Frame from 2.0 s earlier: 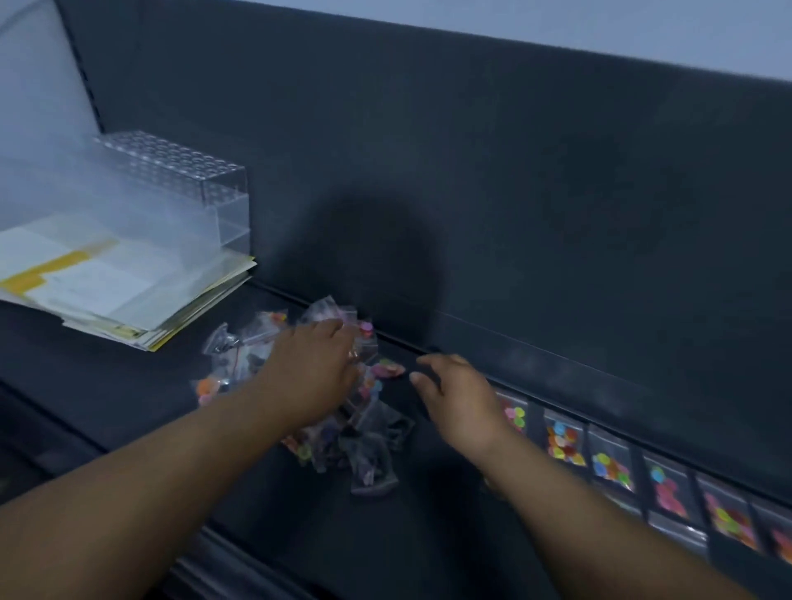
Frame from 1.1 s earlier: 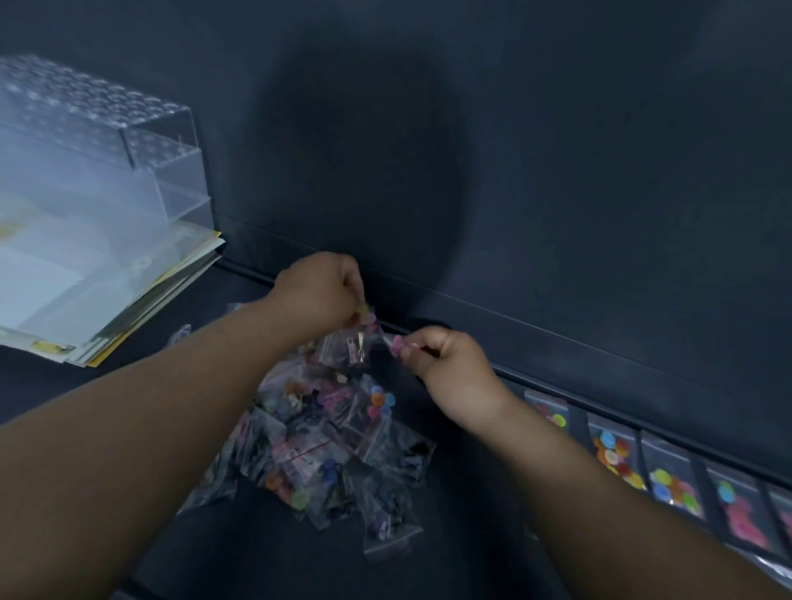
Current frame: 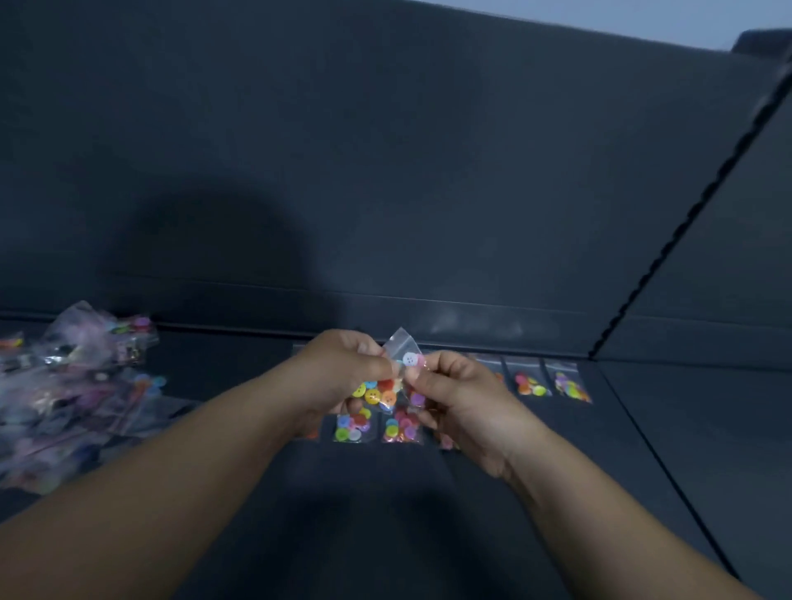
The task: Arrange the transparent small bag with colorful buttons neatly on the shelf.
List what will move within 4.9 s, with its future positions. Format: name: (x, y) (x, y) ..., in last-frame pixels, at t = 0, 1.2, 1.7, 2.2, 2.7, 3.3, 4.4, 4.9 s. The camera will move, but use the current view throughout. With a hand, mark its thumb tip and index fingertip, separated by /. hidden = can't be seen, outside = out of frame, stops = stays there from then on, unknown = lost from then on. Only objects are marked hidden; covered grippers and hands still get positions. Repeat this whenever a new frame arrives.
small bag of pink, purple and green buttons: (408, 365) (498, 428) (507, 428) (516, 428) (510, 428) hidden hidden hidden
small bag of yellow and orange buttons: (375, 392) (448, 423) (496, 435) (554, 435) (539, 418) (550, 426) stops
left hand: (403, 369)/(391, 369) (449, 413)/(460, 395) (508, 419)/(497, 386) (528, 460)/(527, 419) (527, 473)/(529, 415) (396, 389)/(392, 345) outside/(12, 316) (7, 311)/outside
right hand: (401, 373)/(403, 376) (508, 415)/(518, 413) (505, 419)/(507, 411) (572, 437)/(587, 423) (553, 442)/(537, 433) (427, 382)/(415, 365) (118, 330)/(112, 320) (114, 345)/(119, 331)

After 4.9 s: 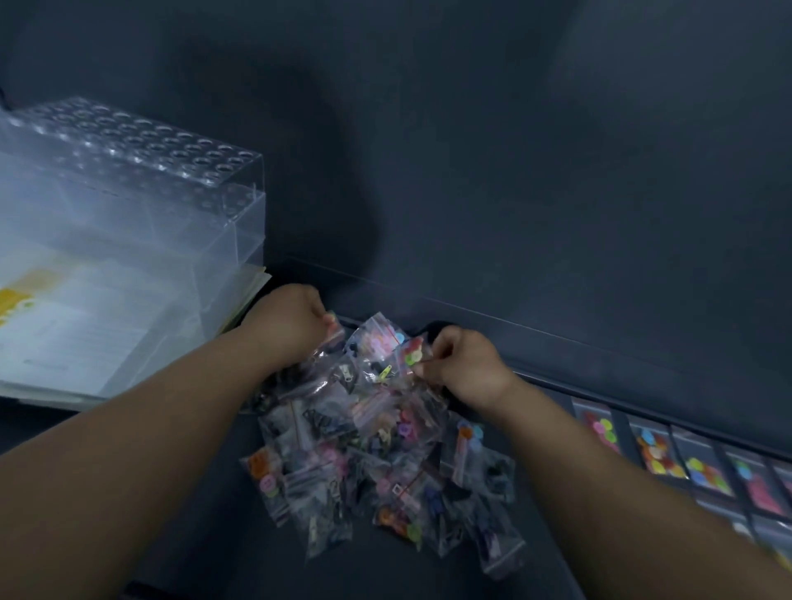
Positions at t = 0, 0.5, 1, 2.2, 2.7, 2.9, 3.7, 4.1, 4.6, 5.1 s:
small bag of pink and red buttons: (417, 360) (507, 386) (593, 432) outside outside outside stops
small bag of orange and multicolored buttons: (330, 332) (437, 334) (552, 433) outside outside outside outside outside outside outside
left hand: (334, 320)/(320, 326) (423, 322)/(433, 323) (576, 429)/(571, 409) outside outside outside outside outside outside (628, 599)/(620, 549)
right hand: (416, 372)/(434, 363) (512, 373)/(519, 368) (598, 428)/(608, 413) outside outside outside outside outside outside outside/(656, 574)

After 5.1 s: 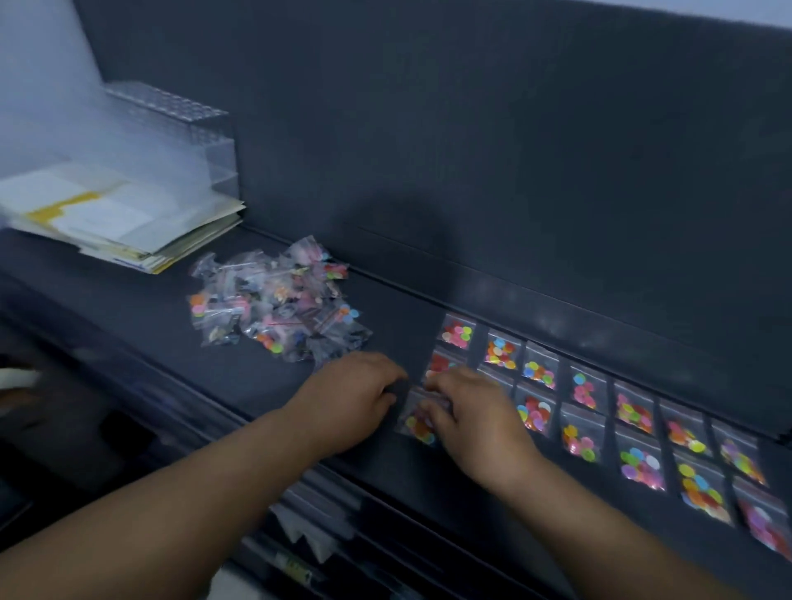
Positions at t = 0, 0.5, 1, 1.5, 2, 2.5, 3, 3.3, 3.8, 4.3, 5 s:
small bag of blue, red and green buttons: (334, 271) (334, 271) (334, 271) (335, 270) (339, 277) (334, 260) (371, 301) (424, 360) (480, 448) (470, 443) (476, 448)
small bag of orange and pink buttons: (199, 304) (197, 300) (195, 296) (201, 230) (253, 232) (270, 250) (309, 297) (361, 346) (420, 386) (436, 371) (530, 441)
left hand: (392, 391)/(408, 372) (228, 284)/(236, 267) (208, 305)/(191, 298) (218, 226)/(208, 217) (262, 245)/(263, 231) (294, 240)/(297, 246) (362, 287)/(346, 291) (416, 332)/(409, 337) (418, 369)/(423, 341) (420, 371)/(411, 364) (480, 416)/(488, 407)
right hand: (424, 396)/(422, 386) (322, 313)/(323, 304) (262, 285)/(266, 277) (331, 264)/(335, 262) (329, 270)/(343, 273) (325, 256)/(337, 239) (379, 294)/(377, 287) (433, 355)/(432, 353) (491, 451)/(522, 460) (463, 443)/(468, 441) (533, 440)/(548, 442)

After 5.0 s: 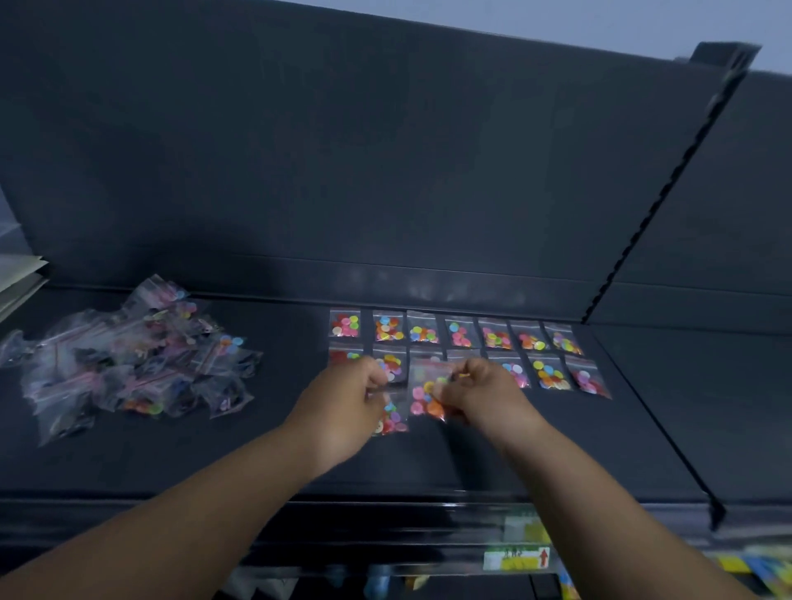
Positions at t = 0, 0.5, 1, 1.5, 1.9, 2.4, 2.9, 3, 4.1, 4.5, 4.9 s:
small bag of orange and pink buttons: (429, 390) (432, 409) (427, 413) (429, 412) stops
small bag of blue, orange and pink buttons: (228, 346) (228, 346) (228, 346) (228, 346) (228, 346) (212, 339) (205, 317) (199, 313) (290, 312) (450, 354) (491, 412)
small bag of red, pink and blue buttons: hidden hidden (156, 294) (156, 294) (156, 294) (159, 289) (183, 305) (176, 297) (251, 306) (354, 337) (400, 366)
small bag of pink and purple buttons: hidden hidden hidden hidden hidden (147, 293) (166, 304) (156, 298) (231, 309) (343, 346) (395, 375)
left hand: (386, 387)/(390, 377) (398, 434)/(413, 413) (392, 441)/(415, 403) (292, 374)/(296, 331) (124, 338)/(129, 314) (132, 285)/(135, 284) (164, 296)/(163, 298) (156, 292)/(153, 285) (228, 295)/(241, 285) (342, 327)/(352, 322) (395, 352)/(406, 351)
right hand: (432, 389)/(443, 384) (441, 410)/(433, 402) (428, 419)/(420, 414) (326, 368)/(322, 358) (235, 329)/(243, 322) (214, 343)/(220, 335) (214, 315)/(215, 304) (209, 311)/(211, 301) (294, 319)/(302, 290) (454, 363)/(464, 357) (492, 413)/(508, 404)

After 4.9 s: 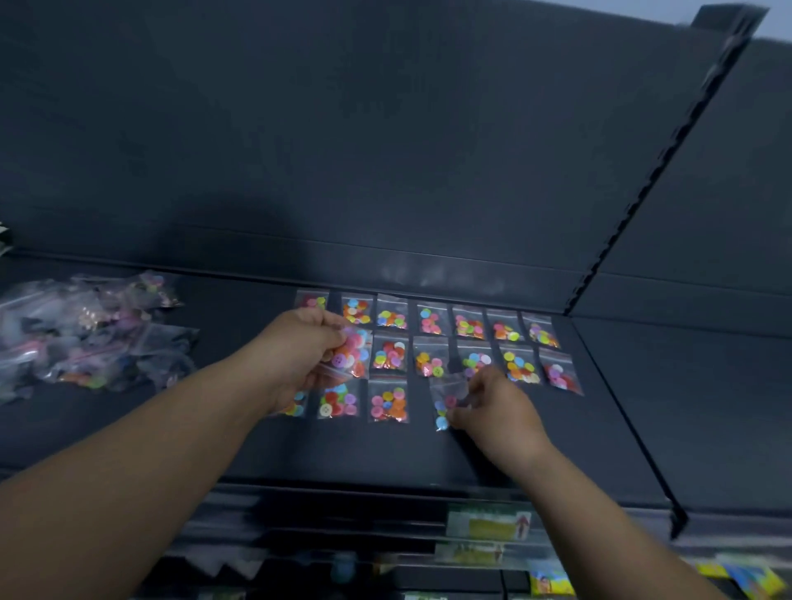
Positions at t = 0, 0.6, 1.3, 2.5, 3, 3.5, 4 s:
small bag of blue, orange and pink buttons: (448, 402) (428, 408) hidden (442, 411) stops
small bag of red, pink and blue buttons: (354, 350) (382, 366) (442, 397) (490, 413) (479, 415) (478, 414) (492, 424)
small bag of pink and purple buttons: (343, 359) (369, 380) (413, 404) (431, 396) (427, 396) (426, 395) (451, 399)
left hand: (344, 335)/(357, 333) (369, 356)/(381, 352) (431, 386)/(428, 373) (440, 386)/(441, 379) (432, 386)/(435, 379) (430, 382)/(436, 376) (456, 394)/(463, 380)
right hand: (450, 403)/(468, 395) (430, 407)/(424, 404) (452, 385)/(453, 390) (495, 415)/(488, 415) (484, 416)/(482, 408) (485, 413)/(480, 413) (475, 376)/(473, 385)

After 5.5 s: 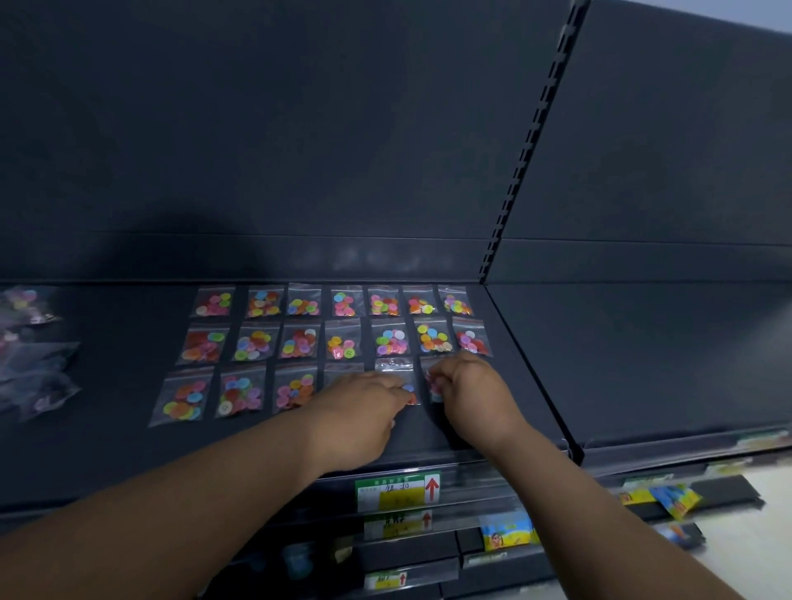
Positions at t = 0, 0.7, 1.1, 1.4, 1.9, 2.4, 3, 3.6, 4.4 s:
small bag of pastel buttons: (25, 301) (25, 301) (25, 301) (25, 301) (25, 301) (29, 296) outside (35, 292) outside
left hand: (392, 408)/(412, 390) (277, 358)/(275, 310) (47, 353)/(33, 303) outside outside (0, 307)/outside outside outside outside
right hand: (445, 380)/(429, 375) (332, 343)/(321, 319) (109, 339)/(105, 307) (18, 327)/(30, 310) (16, 319)/(14, 328) (16, 302)/(52, 268) (3, 288)/(5, 270) (42, 288)/(37, 270) (17, 284)/(10, 280)

